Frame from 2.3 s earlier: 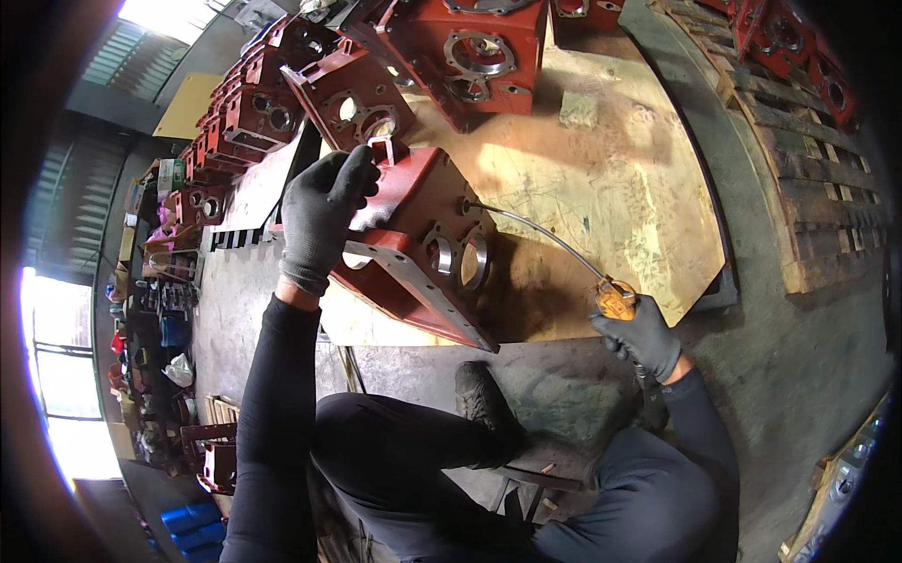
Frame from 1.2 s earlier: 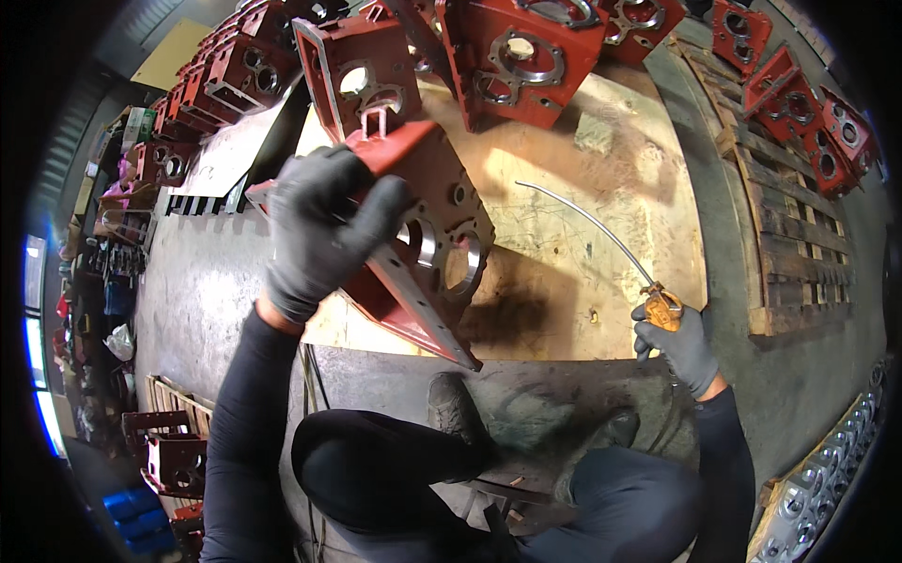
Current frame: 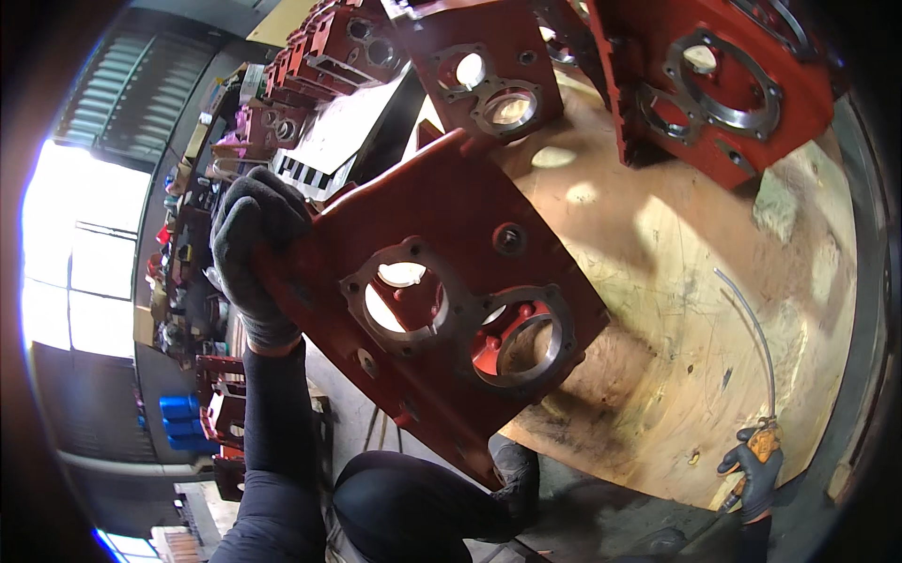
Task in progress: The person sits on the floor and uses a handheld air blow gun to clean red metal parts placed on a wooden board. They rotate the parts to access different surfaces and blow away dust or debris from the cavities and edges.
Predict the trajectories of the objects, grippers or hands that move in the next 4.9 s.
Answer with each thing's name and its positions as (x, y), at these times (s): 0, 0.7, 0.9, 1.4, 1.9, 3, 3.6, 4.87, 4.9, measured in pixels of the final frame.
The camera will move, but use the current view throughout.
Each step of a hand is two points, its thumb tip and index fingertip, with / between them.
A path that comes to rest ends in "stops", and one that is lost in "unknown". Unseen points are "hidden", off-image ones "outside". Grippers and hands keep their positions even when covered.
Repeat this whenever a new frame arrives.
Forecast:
red metal gearbox housing: (430, 296) (378, 266) (381, 267) (434, 336) (419, 432) (461, 385) (482, 384) (489, 383) (480, 380)
orange air blow gun with long nozzle: (764, 436) (771, 430) (768, 433) (763, 425) (793, 501) hidden hidden (762, 522) (759, 515)
left hand: (240, 210)/(287, 229) (242, 235)/(288, 241) (242, 234)/(287, 236) (280, 254)/(309, 271) (613, 538)/(595, 506) (391, 295)/(363, 273) (378, 326)/(364, 292) (396, 343)/(404, 317) (401, 343)/(406, 317)
right hand: (740, 448)/(745, 434) (750, 442)/(752, 434) (748, 441)/(749, 435) (745, 432)/(744, 428) (762, 512)/(770, 492) unknown

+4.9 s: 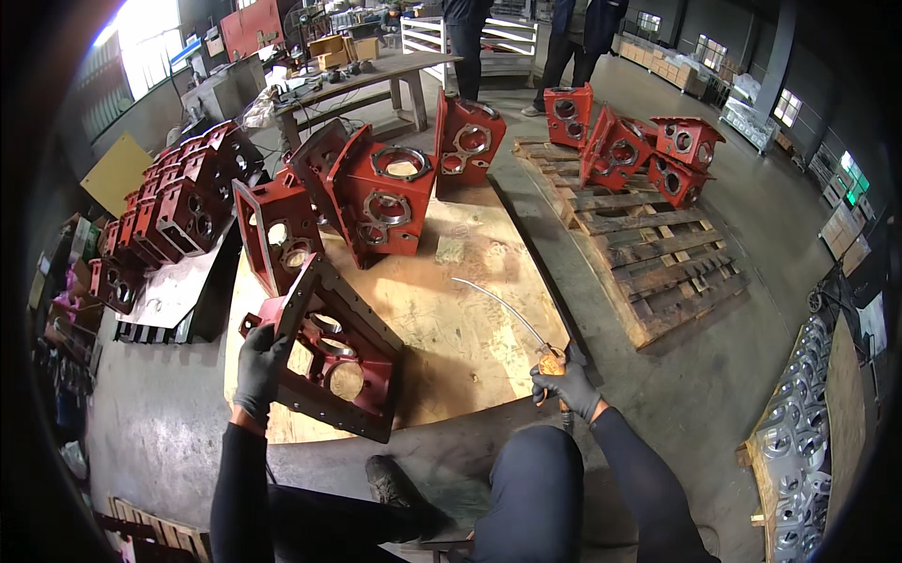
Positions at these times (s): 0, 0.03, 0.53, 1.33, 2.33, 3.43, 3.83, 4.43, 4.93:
red metal gearbox housing: (331, 349) (327, 350) (340, 358) (353, 357) (335, 352) stops
orange air blow gun with long nozzle: (550, 360) (543, 361) (538, 381) (552, 398) (514, 413) (510, 414) (525, 413) (516, 411) (506, 413)
left hand: (286, 338)/(285, 330) (288, 339)/(286, 330) (291, 328)/(290, 309) (319, 298)/(328, 295) (311, 284)/(307, 282) (309, 285)/(303, 280) (314, 286)/(307, 280) (313, 289)/(308, 282) (316, 293)/(308, 282)
right hand: (536, 379)/(535, 376) (532, 379)/(531, 376) (521, 395)/(522, 396) (543, 406)/(539, 402) (509, 428)/(500, 416) (507, 427)/(500, 422) (517, 426)/(510, 418) (510, 425)/(502, 412) (502, 425)/(492, 416)

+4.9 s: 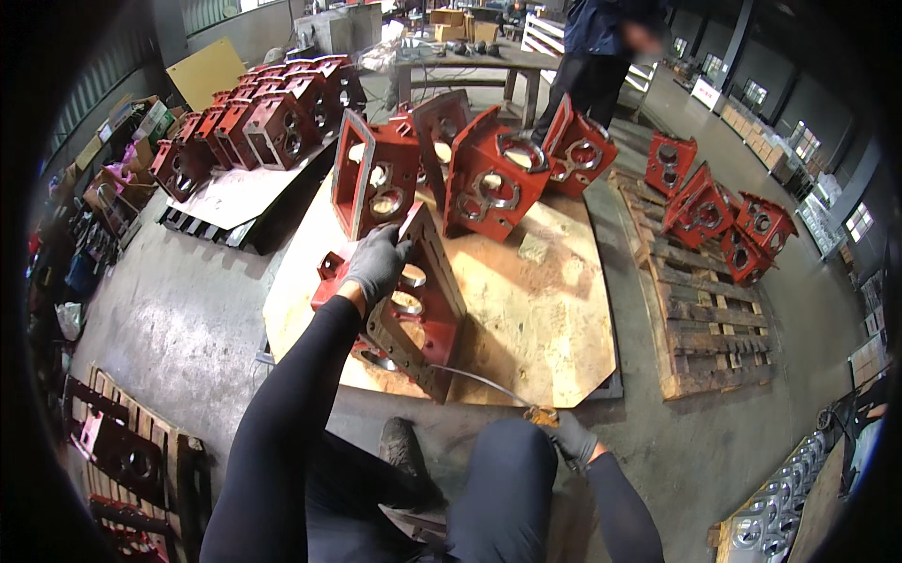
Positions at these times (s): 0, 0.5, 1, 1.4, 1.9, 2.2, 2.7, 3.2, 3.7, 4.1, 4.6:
red metal gearbox housing: (402, 307) (402, 310) (403, 311) (402, 310) (403, 310) (403, 309) (404, 312) (398, 313) (376, 300) stops
orange air blow gun with long nozzle: (541, 415) (561, 422) (558, 422) (567, 419) (571, 418) (585, 395) (568, 391) (591, 367) (575, 355) (582, 356) (569, 352)
left hand: (408, 243)/(401, 230) (409, 236)/(403, 227) (412, 236)/(402, 232) (411, 235)/(401, 228) (408, 237)/(402, 231) (411, 248)/(396, 235) (412, 253)/(398, 234) (411, 251)/(402, 240) (342, 241)/(338, 227) (340, 240)/(333, 226) (343, 245)/(346, 230)
right hand: (534, 426)/(527, 414) (552, 432)/(547, 423) (547, 432)/(541, 428) (556, 429)/(550, 422) (561, 431)/(558, 427) (569, 405)/(567, 407) (557, 399)/(558, 395) (576, 375)/(576, 378) (561, 363)/(562, 363) (566, 364)/(566, 366) (555, 361)/(549, 358)

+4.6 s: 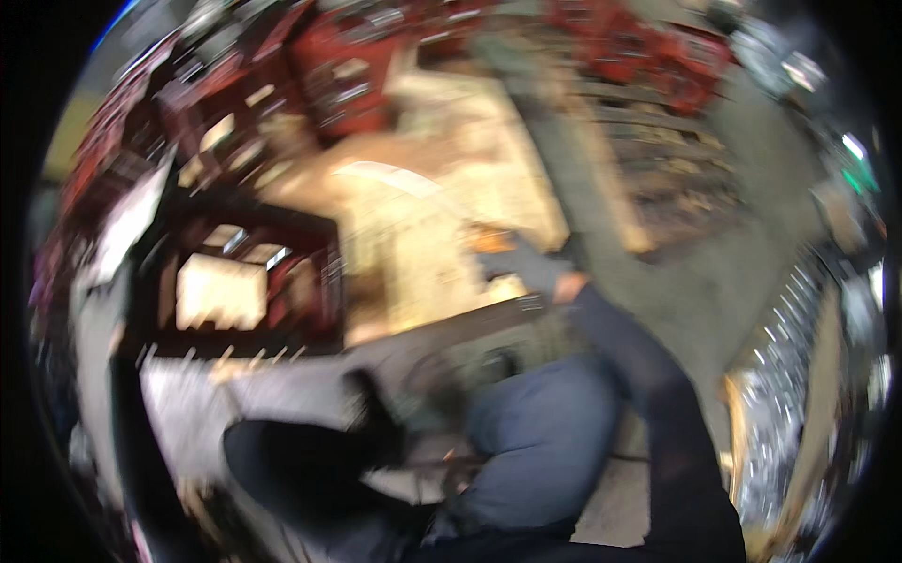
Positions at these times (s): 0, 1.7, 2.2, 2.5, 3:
red metal gearbox housing: (242, 279) (205, 301) (202, 310) (220, 298) (258, 287)
orange air blow gun with long nozzle: (486, 238) (469, 217) (494, 229) (483, 212) (480, 223)
left hand: (179, 246)/(180, 225) (244, 265)/(238, 268) (231, 274)/(216, 281) (280, 260)/(255, 268) (327, 290)/(309, 282)
right hand: (471, 255)/(464, 251) (444, 246)/(449, 223) (474, 256)/(486, 234) (463, 245)/(471, 224) (456, 249)/(456, 233)

